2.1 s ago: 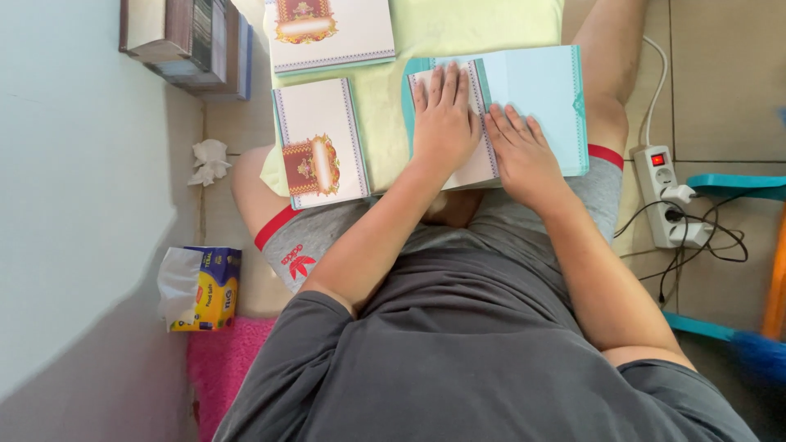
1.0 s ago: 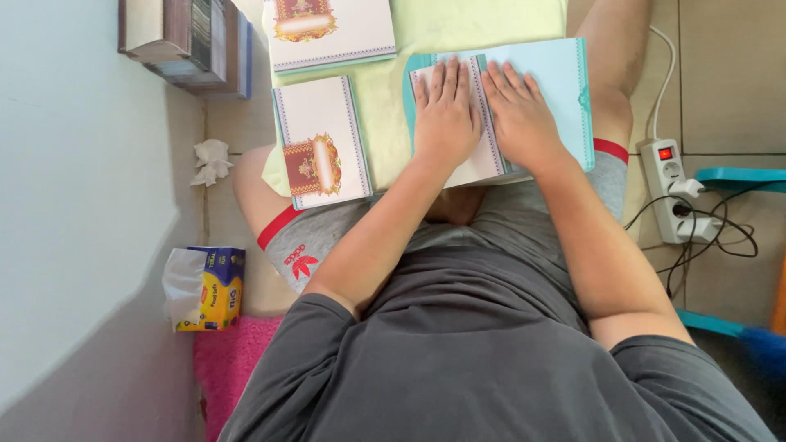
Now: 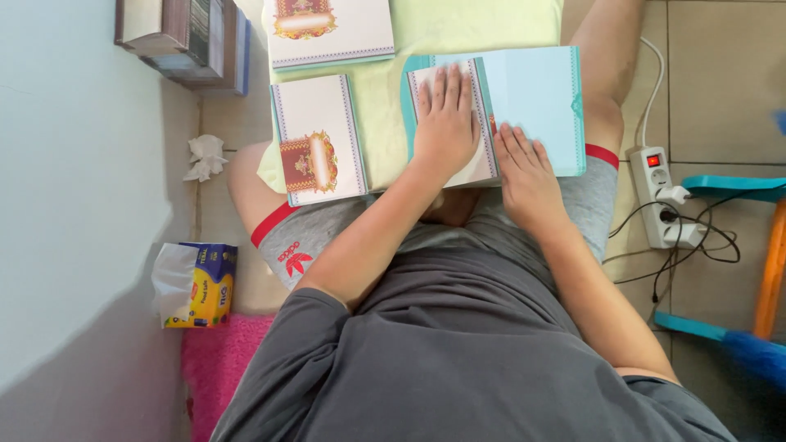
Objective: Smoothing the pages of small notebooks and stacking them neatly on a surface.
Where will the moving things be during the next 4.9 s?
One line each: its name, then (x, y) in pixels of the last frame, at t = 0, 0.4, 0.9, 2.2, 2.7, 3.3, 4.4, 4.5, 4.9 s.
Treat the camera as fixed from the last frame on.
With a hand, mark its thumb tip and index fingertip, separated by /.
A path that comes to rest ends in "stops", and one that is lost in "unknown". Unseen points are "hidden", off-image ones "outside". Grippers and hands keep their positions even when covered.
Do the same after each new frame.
white and teal ornate folding card: (452, 120) (453, 117) (368, 114) (322, 146) stops
white and teal ornate folding card: (518, 108) (518, 108) (518, 108) (518, 108) (498, 114) (489, 111) (463, 121) stops
left hand: (474, 114)/(462, 75) (486, 165)/(478, 129) (348, 185)/(319, 157) (453, 136)/(453, 115) (510, 128)/(516, 111) (461, 90)/(486, 91) (493, 103)/(492, 66) stops
right hand: (502, 171)/(498, 134) (536, 139)/(518, 123) (410, 139)/(403, 136) (552, 126)/(567, 101) (558, 137)/(582, 116) (501, 159)/(493, 130) (506, 152)/(501, 119) (505, 137)/(501, 104) (506, 134)/(500, 99)

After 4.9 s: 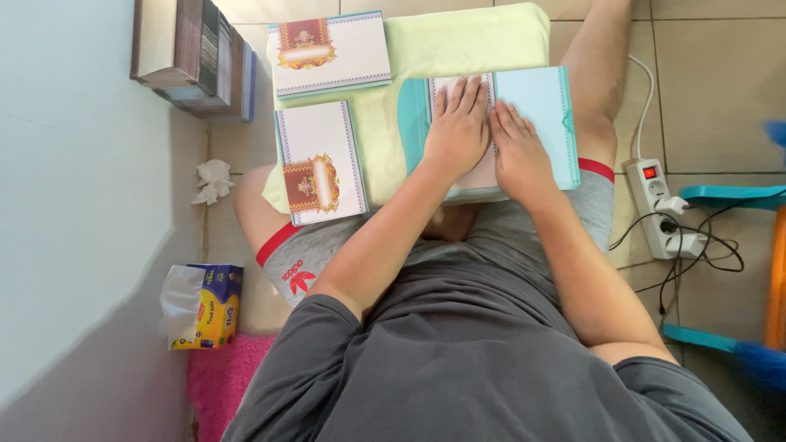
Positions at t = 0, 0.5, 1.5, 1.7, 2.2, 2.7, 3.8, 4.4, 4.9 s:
white and teal ornate folding card: (459, 135) (462, 136) (458, 135) (458, 134) (458, 133) (460, 134) (458, 133) (462, 133) (476, 139)
left hand: (488, 118)/(480, 85) (485, 121)/(480, 88) (482, 116)/(475, 81) (482, 118)/(475, 80) (482, 115)/(474, 80) (478, 115)/(475, 81) (478, 117)/(474, 81) (475, 119)/(478, 87) (500, 130)/(501, 130)
right hand: (499, 146)/(493, 113) (496, 106)/(493, 74) (491, 145)/(490, 112) (495, 151)/(490, 120) (496, 137)/(492, 105) (495, 112)/(492, 78) (501, 179)/(501, 146) (512, 179)/(506, 151) (540, 161)/(541, 156)

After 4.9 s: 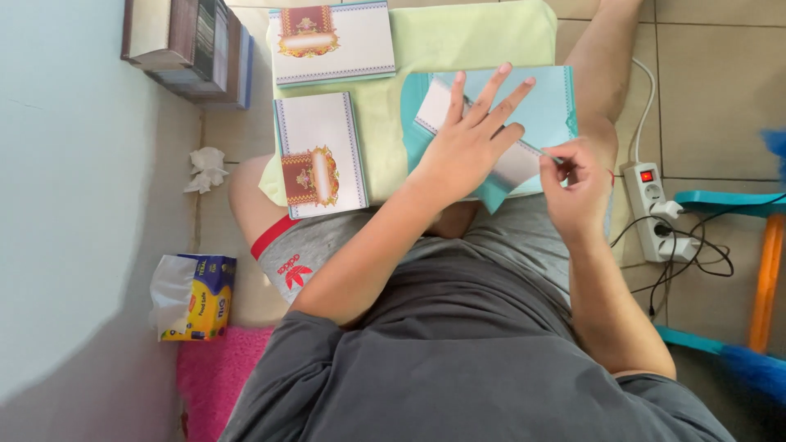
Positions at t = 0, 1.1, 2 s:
white and teal ornate folding card: (479, 139) (447, 135) (446, 136)
left hand: (504, 131)/(506, 131) (466, 130)/(463, 91) (460, 127)/(452, 84)
right hand: (544, 163)/(545, 158) (490, 150)/(475, 125) (481, 113)/(467, 82)

